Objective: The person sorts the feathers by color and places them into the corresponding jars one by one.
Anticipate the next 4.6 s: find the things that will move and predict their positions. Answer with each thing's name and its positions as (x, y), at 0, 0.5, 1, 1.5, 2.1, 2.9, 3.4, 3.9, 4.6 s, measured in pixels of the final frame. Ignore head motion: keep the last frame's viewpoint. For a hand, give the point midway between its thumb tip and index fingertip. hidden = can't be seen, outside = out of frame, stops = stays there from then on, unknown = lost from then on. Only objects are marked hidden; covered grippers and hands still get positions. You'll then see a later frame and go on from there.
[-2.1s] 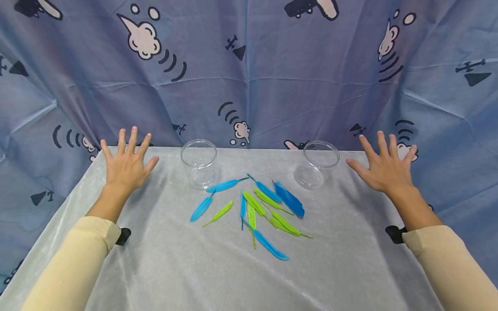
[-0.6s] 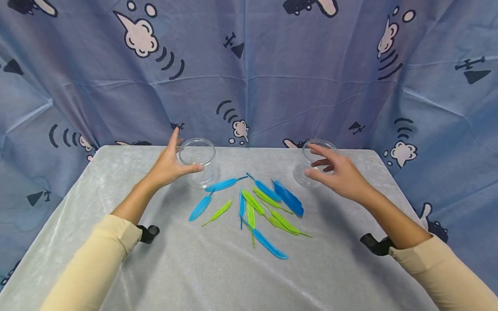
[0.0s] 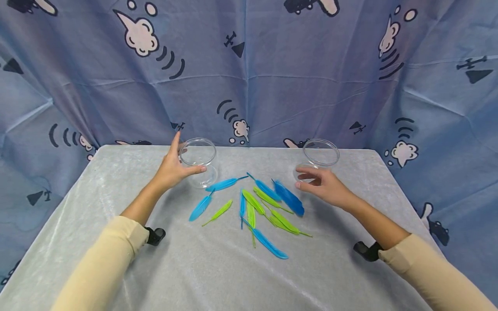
broad blue feather: (289, 199) (289, 199) (288, 199) (289, 198) (285, 189) (267, 158) (245, 149) (231, 149) (213, 151)
right hand: (304, 177) (303, 186) (301, 194) (302, 196) (300, 189) (284, 159) (264, 149) (250, 147) (232, 145)

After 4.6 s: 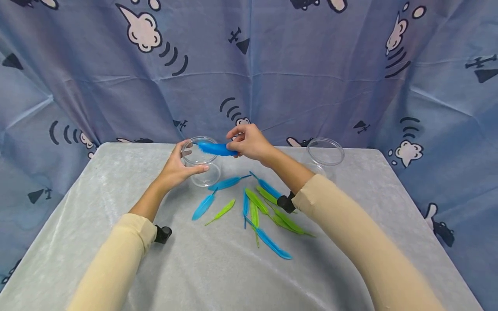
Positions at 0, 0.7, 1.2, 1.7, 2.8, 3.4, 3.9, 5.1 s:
broad blue feather: (216, 149) (209, 153) (212, 164) stops
small blue feather: (268, 187) (268, 187) (268, 187) (268, 187) (268, 187) (269, 188) (269, 188) (265, 153)
right hand: (236, 144) (227, 138) (244, 144) (274, 172) (289, 192) (287, 193) (289, 192) (289, 150)

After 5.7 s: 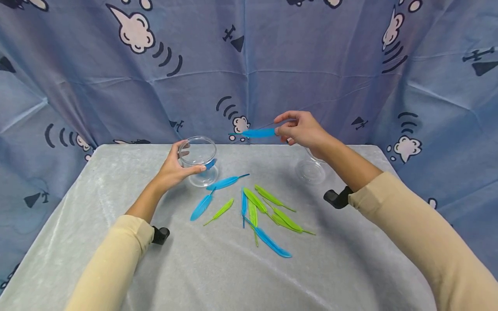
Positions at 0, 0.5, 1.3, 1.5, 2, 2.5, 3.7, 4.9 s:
small blue feather: (257, 133) (241, 137) (226, 134) (222, 136) (213, 148) hidden hidden hidden
right hand: (283, 128) (267, 126) (252, 119) (247, 122) (236, 135) (246, 145) (272, 209) (266, 226)

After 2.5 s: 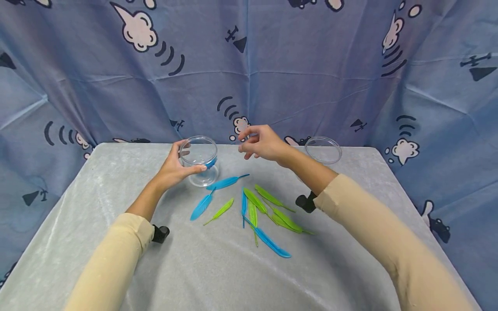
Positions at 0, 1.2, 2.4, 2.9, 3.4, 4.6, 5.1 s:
long blue feather: (269, 242) (269, 242) (269, 242) (269, 239) (268, 220) (249, 167) (239, 144)
right hand: (247, 145) (272, 209) (266, 226) (267, 224) (268, 206) (258, 154) (250, 133)

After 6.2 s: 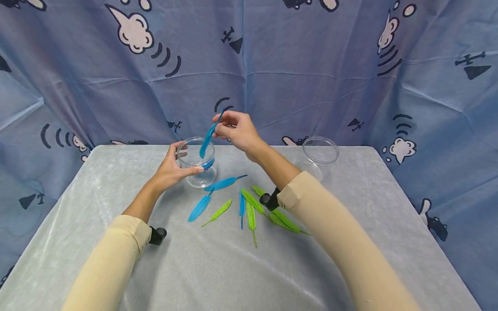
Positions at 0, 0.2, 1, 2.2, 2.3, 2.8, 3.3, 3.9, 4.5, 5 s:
long blue feather: (209, 135) (207, 141) (208, 159) (199, 172) stops
slender blue feather: (225, 182) (225, 182) (225, 182) (225, 182) (225, 182) (225, 182) (225, 185) (225, 185) (226, 180) (229, 170)
right hand: (224, 126) (221, 132) (217, 148) (250, 165) (250, 167) (252, 175) (254, 178) (254, 179) (254, 177) (259, 168)

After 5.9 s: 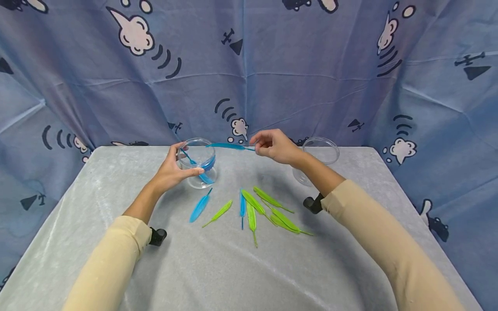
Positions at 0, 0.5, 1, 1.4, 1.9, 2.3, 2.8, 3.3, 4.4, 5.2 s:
slender blue feather: (230, 146) (221, 141) (216, 145) (208, 145) (206, 143) (204, 146) (204, 158) stops
right hand: (261, 149) (254, 144) (247, 141) (239, 140) (234, 136) (231, 137) (225, 144) (241, 165) (249, 186) (247, 188)

